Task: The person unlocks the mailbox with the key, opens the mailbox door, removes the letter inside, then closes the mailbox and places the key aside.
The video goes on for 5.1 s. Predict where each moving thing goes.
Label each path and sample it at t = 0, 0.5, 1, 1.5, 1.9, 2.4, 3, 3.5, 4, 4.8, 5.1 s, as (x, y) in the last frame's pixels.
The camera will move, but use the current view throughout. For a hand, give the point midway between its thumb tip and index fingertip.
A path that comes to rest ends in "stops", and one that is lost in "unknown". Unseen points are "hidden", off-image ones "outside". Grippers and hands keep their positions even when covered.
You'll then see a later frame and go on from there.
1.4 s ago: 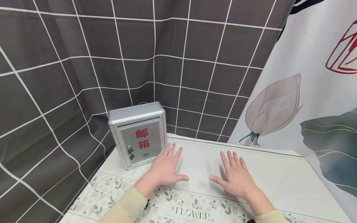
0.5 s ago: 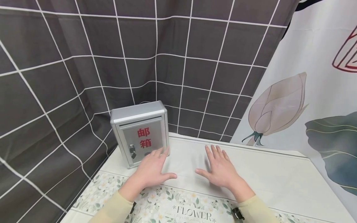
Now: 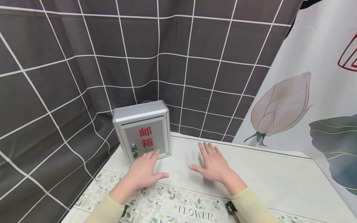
silver mailbox with red lettering: (143, 133) (143, 133) (143, 133) (143, 133) (143, 133) (143, 133) (143, 133) (143, 133) (143, 133) (151, 133) (158, 134)
bunch of black-headed keys: (134, 152) (134, 152) (134, 152) (134, 152) (134, 152) (134, 152) (134, 152) (134, 152) (134, 152) (141, 151) (147, 151)
left hand: (165, 162) (152, 162) (141, 167) (129, 158) (125, 148) (124, 142) (123, 141) (123, 141) (122, 142) (131, 140) (139, 140)
right hand: (198, 154) (189, 150) (180, 146) (175, 141) (172, 136) (171, 130) (170, 127) (170, 126) (170, 127) (179, 128) (186, 130)

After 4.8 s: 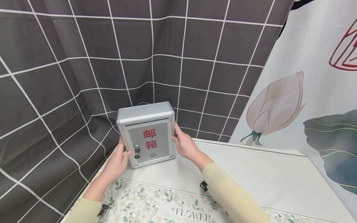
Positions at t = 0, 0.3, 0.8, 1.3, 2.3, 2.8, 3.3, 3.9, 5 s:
silver mailbox with red lettering: (147, 135) (154, 136) (167, 136) (181, 137) (203, 140) (212, 142) (216, 142) stops
bunch of black-headed keys: (137, 154) (143, 154) (154, 153) (166, 154) (184, 155) (192, 156) (196, 155) stops
left hand: (127, 142) (135, 143) (147, 140) (159, 139) (179, 141) (187, 141) (191, 139) (191, 139) unknown
right hand: (175, 129) (182, 131) (195, 133) (208, 137) (230, 145) (239, 148) (244, 146) (245, 147) (244, 152)

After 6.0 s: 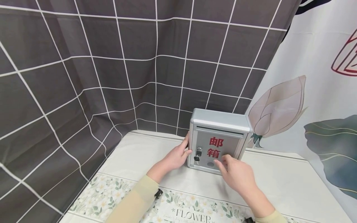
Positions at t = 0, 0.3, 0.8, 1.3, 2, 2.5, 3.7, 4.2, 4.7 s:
right hand: (222, 162) (213, 160) (203, 156) (200, 155) (201, 157) (201, 156) (201, 157) (198, 156) (197, 156)

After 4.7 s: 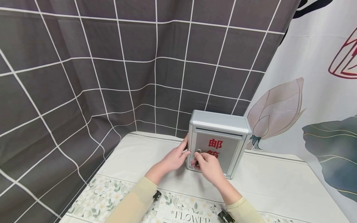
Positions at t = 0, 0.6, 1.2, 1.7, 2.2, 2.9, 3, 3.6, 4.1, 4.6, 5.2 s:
bunch of black-headed keys: (197, 159) (197, 160) (197, 161) (197, 165) (200, 171) (207, 180) (207, 181) (213, 187) (219, 192) (228, 197) (237, 201)
right hand: (196, 157) (196, 157) (196, 157) (196, 161) (198, 167) (202, 176) (203, 177) (209, 185) (215, 189) (225, 196) (234, 199)

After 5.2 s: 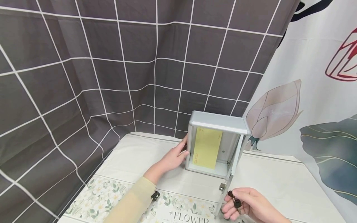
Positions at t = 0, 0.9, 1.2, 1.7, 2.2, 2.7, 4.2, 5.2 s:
bunch of black-headed keys: (236, 201) (247, 204) stops
left hand: (191, 142) (191, 142) (191, 142) (188, 138) (187, 135) (197, 144) (207, 149) (208, 149)
right hand: (232, 199) (244, 205) stops

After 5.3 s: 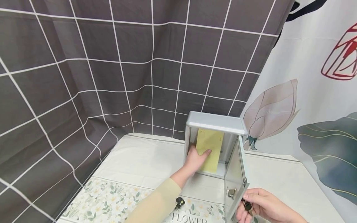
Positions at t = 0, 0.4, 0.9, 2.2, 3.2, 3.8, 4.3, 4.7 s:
yellow envelope: (209, 150) (211, 151) (213, 152) (209, 153) (189, 157) (176, 153) (164, 149) (158, 146)
left hand: (206, 149) (208, 150) (212, 150) (208, 154) (189, 158) (175, 154) (164, 150) (158, 147)

